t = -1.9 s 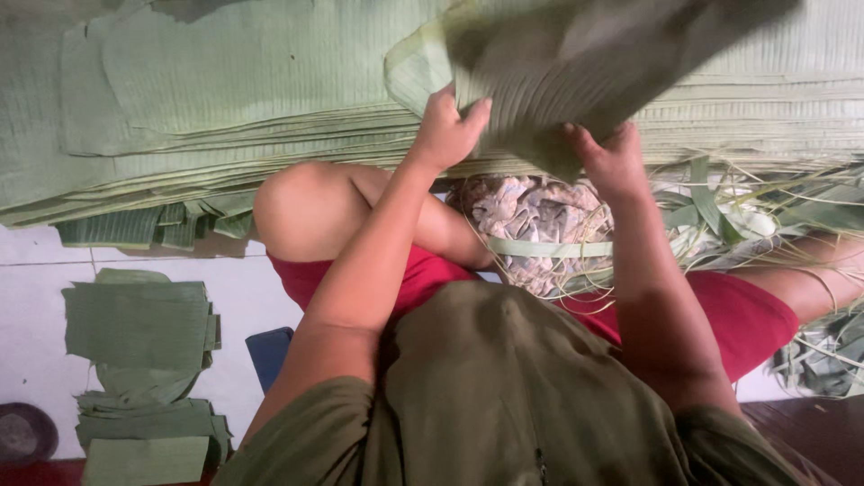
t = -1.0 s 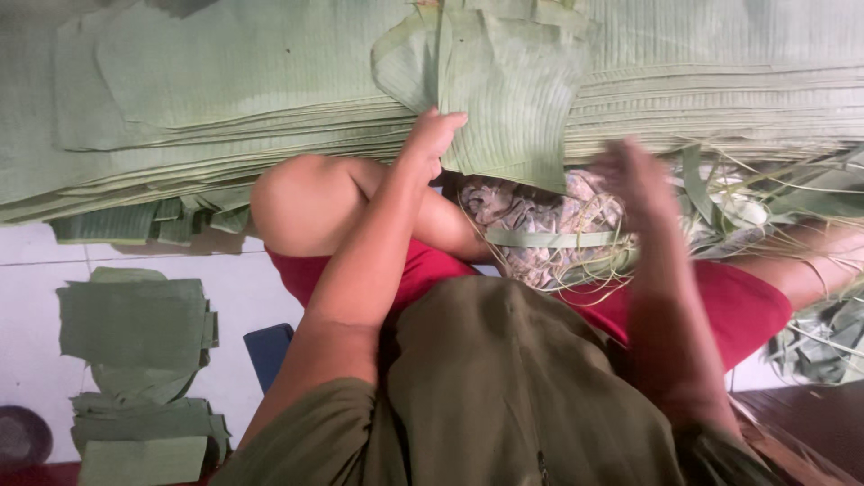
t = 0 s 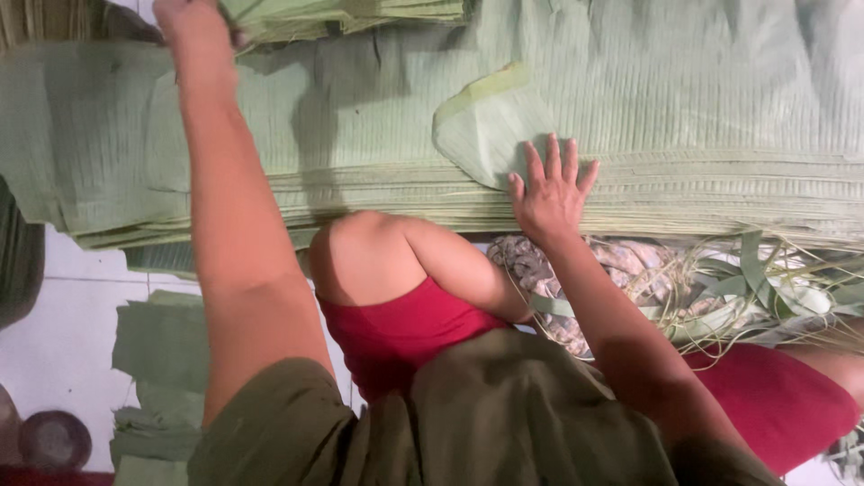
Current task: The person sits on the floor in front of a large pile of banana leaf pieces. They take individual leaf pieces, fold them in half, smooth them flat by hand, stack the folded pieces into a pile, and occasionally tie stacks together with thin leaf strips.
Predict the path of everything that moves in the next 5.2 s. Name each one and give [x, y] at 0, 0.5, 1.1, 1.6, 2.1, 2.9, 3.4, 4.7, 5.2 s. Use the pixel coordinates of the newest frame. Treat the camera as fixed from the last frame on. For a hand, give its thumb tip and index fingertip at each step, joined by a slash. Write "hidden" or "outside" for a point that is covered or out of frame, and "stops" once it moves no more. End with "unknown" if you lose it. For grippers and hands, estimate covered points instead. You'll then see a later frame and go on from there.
small rounded banana leaf tip: [491, 127] [495, 133] [580, 143] outside outside hidden hidden hidden hidden
long banana leaf sheet: [702, 84] [702, 84] [702, 84] [702, 84] [702, 84] [751, 104] [745, 145] [765, 161] [773, 147]
left hand: outside [233, 21]/outside [524, 171]/[523, 145] [540, 186]/[545, 159] [544, 189]/[541, 169] [544, 182]/[549, 152] [556, 236]/[578, 190] [559, 178]/[570, 156] [543, 201]/[545, 185]
right hand: [515, 178]/[531, 144] [538, 176]/[565, 154] [629, 147]/[643, 140] outside outside [648, 170]/[644, 171] outside [680, 248]/[657, 265] [641, 243]/[622, 254]

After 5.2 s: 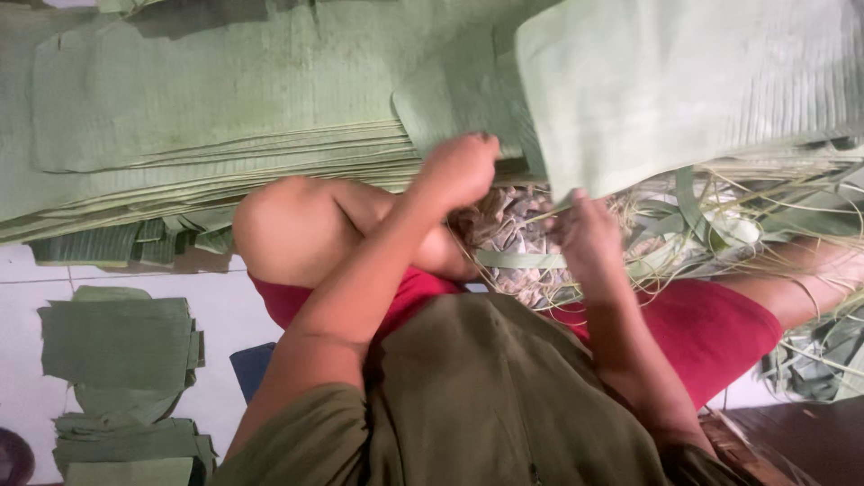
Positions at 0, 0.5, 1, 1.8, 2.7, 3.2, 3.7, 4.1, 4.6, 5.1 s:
long banana leaf sheet: [695, 84] [678, 84] [662, 97] [663, 123] [737, 143] [633, 120] [622, 127] [623, 118] [735, 134] [606, 116]
right hand: [582, 193]/[565, 206] [504, 228]/[493, 233] [491, 246]/[483, 259] [599, 260]/[610, 242] [753, 269]/[753, 259] [486, 224]/[481, 231] [603, 337]/[604, 304] [612, 195]/[590, 204] [775, 244]/[772, 223] [492, 242]/[484, 252]

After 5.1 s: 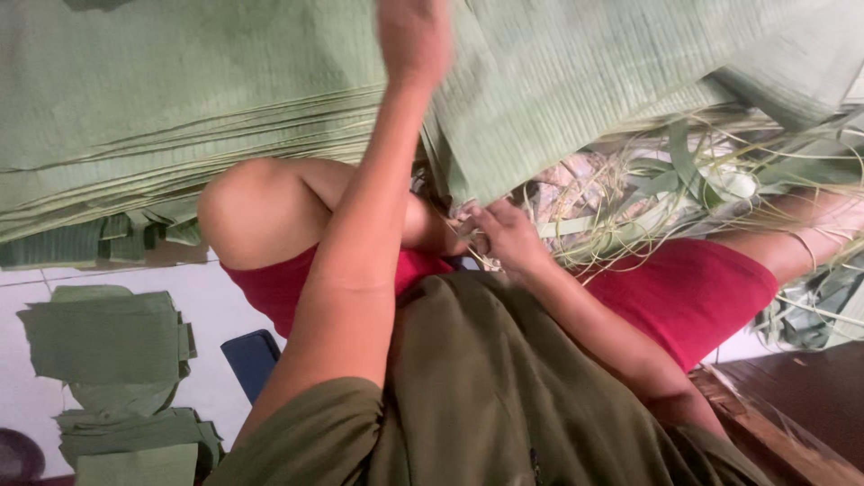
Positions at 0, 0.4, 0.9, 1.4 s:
left hand: outside [507, 88]/[516, 49] [522, 110]/[542, 92] [525, 115]/[542, 93]
right hand: [478, 211]/[471, 221] [513, 275]/[516, 274] [611, 127]/[600, 125] [602, 115]/[596, 124]

